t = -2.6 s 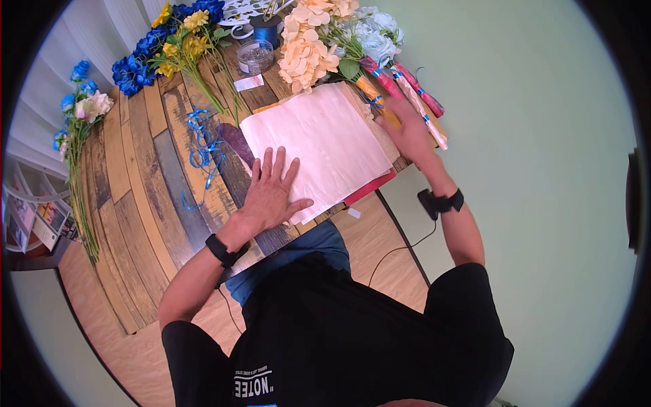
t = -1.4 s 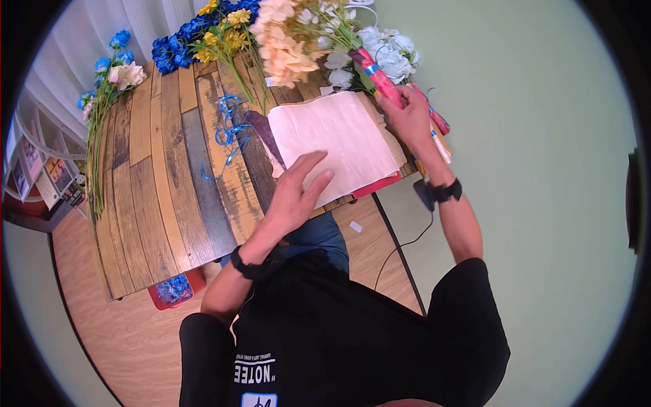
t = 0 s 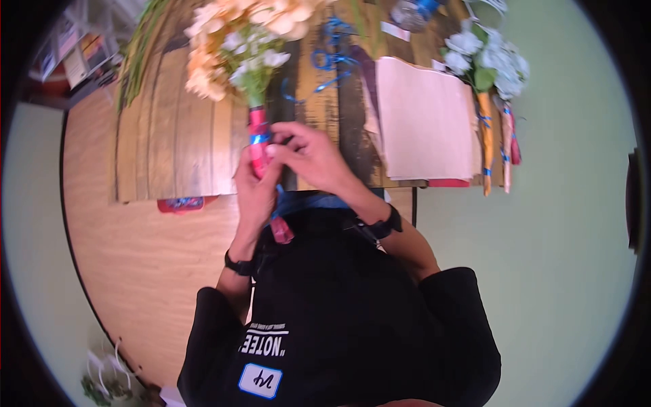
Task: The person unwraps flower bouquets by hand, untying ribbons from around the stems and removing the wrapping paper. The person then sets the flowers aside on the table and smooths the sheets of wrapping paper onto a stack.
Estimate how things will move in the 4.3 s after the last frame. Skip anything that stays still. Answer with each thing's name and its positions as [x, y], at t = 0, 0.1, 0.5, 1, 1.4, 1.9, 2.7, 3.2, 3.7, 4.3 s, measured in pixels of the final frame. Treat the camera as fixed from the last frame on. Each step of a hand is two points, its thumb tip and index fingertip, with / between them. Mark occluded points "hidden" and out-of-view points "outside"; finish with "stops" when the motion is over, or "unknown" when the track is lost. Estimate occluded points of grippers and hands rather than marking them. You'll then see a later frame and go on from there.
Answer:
peach and white flower bunch: [249, 43] [251, 46] [252, 48] [257, 51] [252, 50] [256, 46] [268, 44] [279, 45] [282, 47] [282, 50]
red wrapping paper: [263, 168] [266, 169] [268, 168] [270, 167] [267, 165] [273, 164] [282, 164] [286, 162] [290, 161] [293, 161]
blue ribbon: [259, 138] [262, 137] [263, 136] [268, 133] [268, 129] [271, 130] [282, 132] [288, 129] stops
blue ribbon: [276, 216] [276, 212] [275, 211] [276, 210] [273, 209] [281, 209] [290, 210] [290, 210] hidden hidden
left hand: [276, 154]/[270, 148] [280, 153]/[274, 148] [279, 153]/[275, 148] [282, 152]/[277, 145] [278, 149]/[274, 143] [283, 148]/[284, 138] [296, 146]/[290, 143] [301, 148]/[293, 145] stops
right hand: [272, 153]/[270, 132] [274, 151]/[272, 130] [271, 138]/[271, 129] [278, 128]/[276, 129] [309, 93]/[305, 97] [289, 131]/[288, 118] [295, 134]/[298, 128] [295, 141]/[301, 124] [298, 140]/[302, 129] [296, 141]/[300, 133]

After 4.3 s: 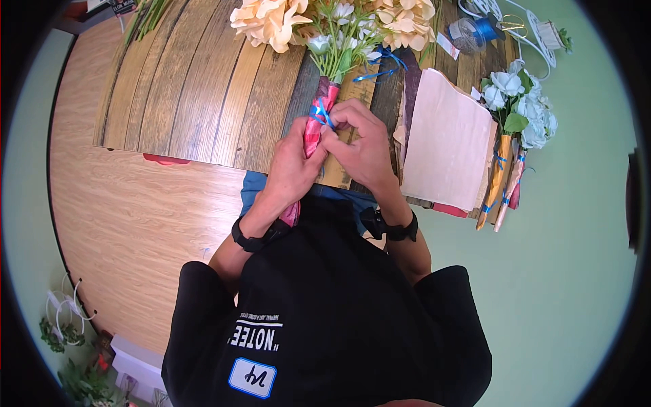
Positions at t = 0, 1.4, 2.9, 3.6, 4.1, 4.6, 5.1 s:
peach and white flower bunch: [336, 25] [339, 21] [334, 16] [332, 16] [328, 13] [326, 9] outside
red wrapping paper: [310, 149] [307, 151] [309, 147] [312, 148] [311, 145] [305, 142] [288, 130]
blue ribbon: [320, 113] [315, 118] [317, 109] [319, 112] [328, 110] [462, 85] [424, 25]
blue ribbon: hidden [295, 203] [296, 199] [298, 198] [298, 198] [297, 195] [285, 184]
left hand: [327, 141]/[316, 128] [330, 148]/[324, 133] [336, 146]/[302, 100] [332, 140]/[293, 84] [335, 141]/[282, 93] [330, 136]/[288, 90] [309, 111]/[306, 91]
right hand: [325, 131]/[332, 123] [331, 125]/[335, 108] [348, 112]/[351, 102] [326, 127]/[334, 115] [358, 117]/[356, 116] [539, 114]/[527, 106] [439, 16]/[435, 20]

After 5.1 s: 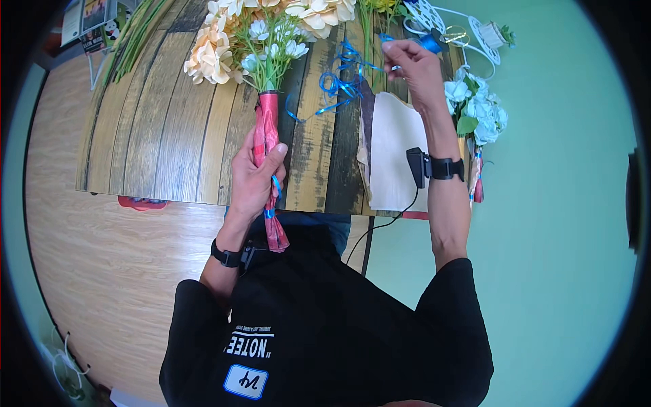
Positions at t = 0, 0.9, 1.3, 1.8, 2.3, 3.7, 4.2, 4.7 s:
peach and white flower bunch: [264, 33] [246, 42] [251, 39] [251, 57] [254, 67] [282, 60] [298, 70] [294, 71]
red wrapping paper: [267, 165] [264, 165] [271, 165] [272, 170] [270, 186] [286, 190] [295, 195] [295, 194]
blue ribbon: [374, 56] [348, 65] hidden hidden hidden hidden hidden hidden
blue ribbon: [270, 213] [266, 204] [272, 202] [277, 204] [278, 217] [289, 214] stops
tangle of curly blue ribbon: [336, 85] [336, 85] [337, 63] [342, 71] stops
left hand: [284, 146]/[278, 129] [273, 130]/[273, 127] [278, 128]/[278, 122] [265, 121]/[289, 115] [253, 131]/[288, 132] [259, 119]/[296, 120] [275, 122]/[314, 126] [273, 114]/[314, 118]
right hand: [386, 47]/[383, 51] [320, 135]/[322, 124] [331, 97]/[335, 85] [297, 202]/[295, 192] [297, 200]/[293, 204] [303, 217]/[298, 207] [306, 223]/[305, 214] [299, 227]/[308, 219]

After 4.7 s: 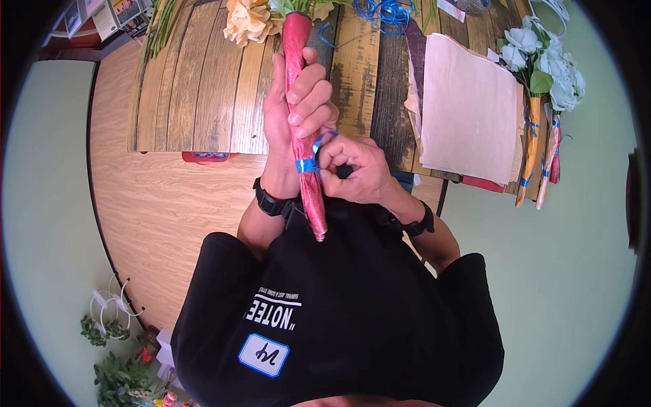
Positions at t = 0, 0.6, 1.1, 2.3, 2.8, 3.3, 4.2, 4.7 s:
red wrapping paper: [301, 137] [310, 123] [319, 119] [322, 112] [331, 109] [334, 109] [340, 107] [339, 106]
blue ribbon: [307, 165] [321, 155] [329, 154] [332, 145] [344, 145] [347, 149] [349, 150] [355, 159]
left hand: [274, 56]/[307, 50] [276, 50]/[313, 45] [283, 50]/[327, 47] [289, 44]/[331, 42] [305, 45]/[345, 46] [312, 43]/[346, 51] [325, 44]/[353, 55] [323, 41]/[352, 53]
right hand: [317, 177]/[325, 168] [342, 161]/[345, 147] [346, 157]/[349, 157] [407, 192]/[400, 181] [348, 160]/[352, 130] [365, 172]/[375, 166] [356, 160]/[360, 147] [357, 166]/[363, 151]

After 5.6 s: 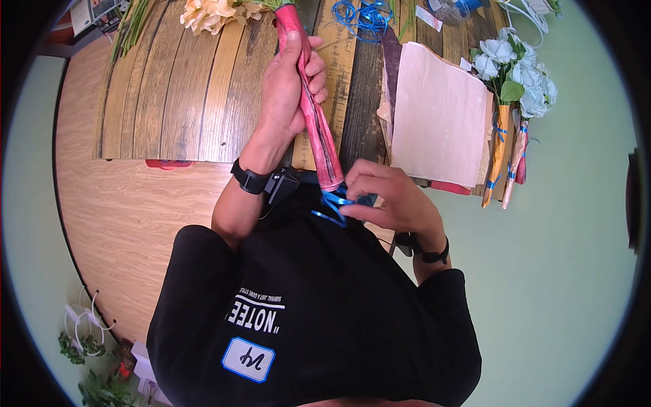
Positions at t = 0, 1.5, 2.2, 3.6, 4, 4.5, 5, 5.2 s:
peach and white flower bunch: [249, 7] outside outside outside outside [209, 2] [217, 4] outside
red wrapping paper: [310, 104] [289, 110] [284, 125] [262, 118] [261, 120] [265, 131] [269, 138] [257, 140]
blue ribbon: [334, 205] outside hidden hidden hidden hidden hidden hidden
tangle of curly blue ribbon: [360, 17] [360, 17] [360, 17] [315, 67] [323, 68] stops
left hand: [291, 33]/[320, 42] [295, 71]/[305, 63] [296, 103]/[298, 101] [267, 86]/[271, 82] [266, 84]/[273, 81] [253, 89]/[269, 83] [248, 107]/[261, 100] [207, 102]/[191, 83]
right hand: [348, 210]/[359, 198] [340, 12]/[353, 8] [275, 75]/[274, 73] [313, 82]/[323, 55] [327, 70]/[338, 42] [258, 148]/[270, 145] [255, 136]/[253, 135] [251, 141]/[260, 137]

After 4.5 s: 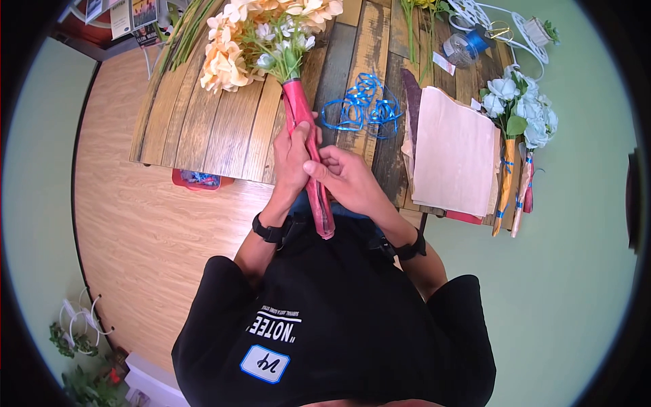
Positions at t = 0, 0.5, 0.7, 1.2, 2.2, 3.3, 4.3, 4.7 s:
peach and white flower bunch: [271, 39] [278, 42] [279, 36] [237, 16] [293, 41] [281, 41] [250, 47] [273, 46]
red wrapping paper: [310, 158] [312, 164] [306, 163] [279, 153] [283, 172] [282, 169] [282, 181] [249, 183]
left hand: [303, 120]/[315, 117] [294, 136]/[304, 131] [267, 125]/[254, 106] [277, 105]/[271, 89] [285, 123]/[313, 108] [280, 176]/[273, 158] [254, 121]/[259, 112] [254, 91]/[267, 89]
right hand: [305, 170]/[312, 171] [307, 159]/[302, 159] [301, 163]/[307, 161] [284, 176]/[306, 142] [309, 150]/[321, 136] [287, 131]/[289, 120] [300, 129]/[298, 115] [227, 189]/[227, 170]

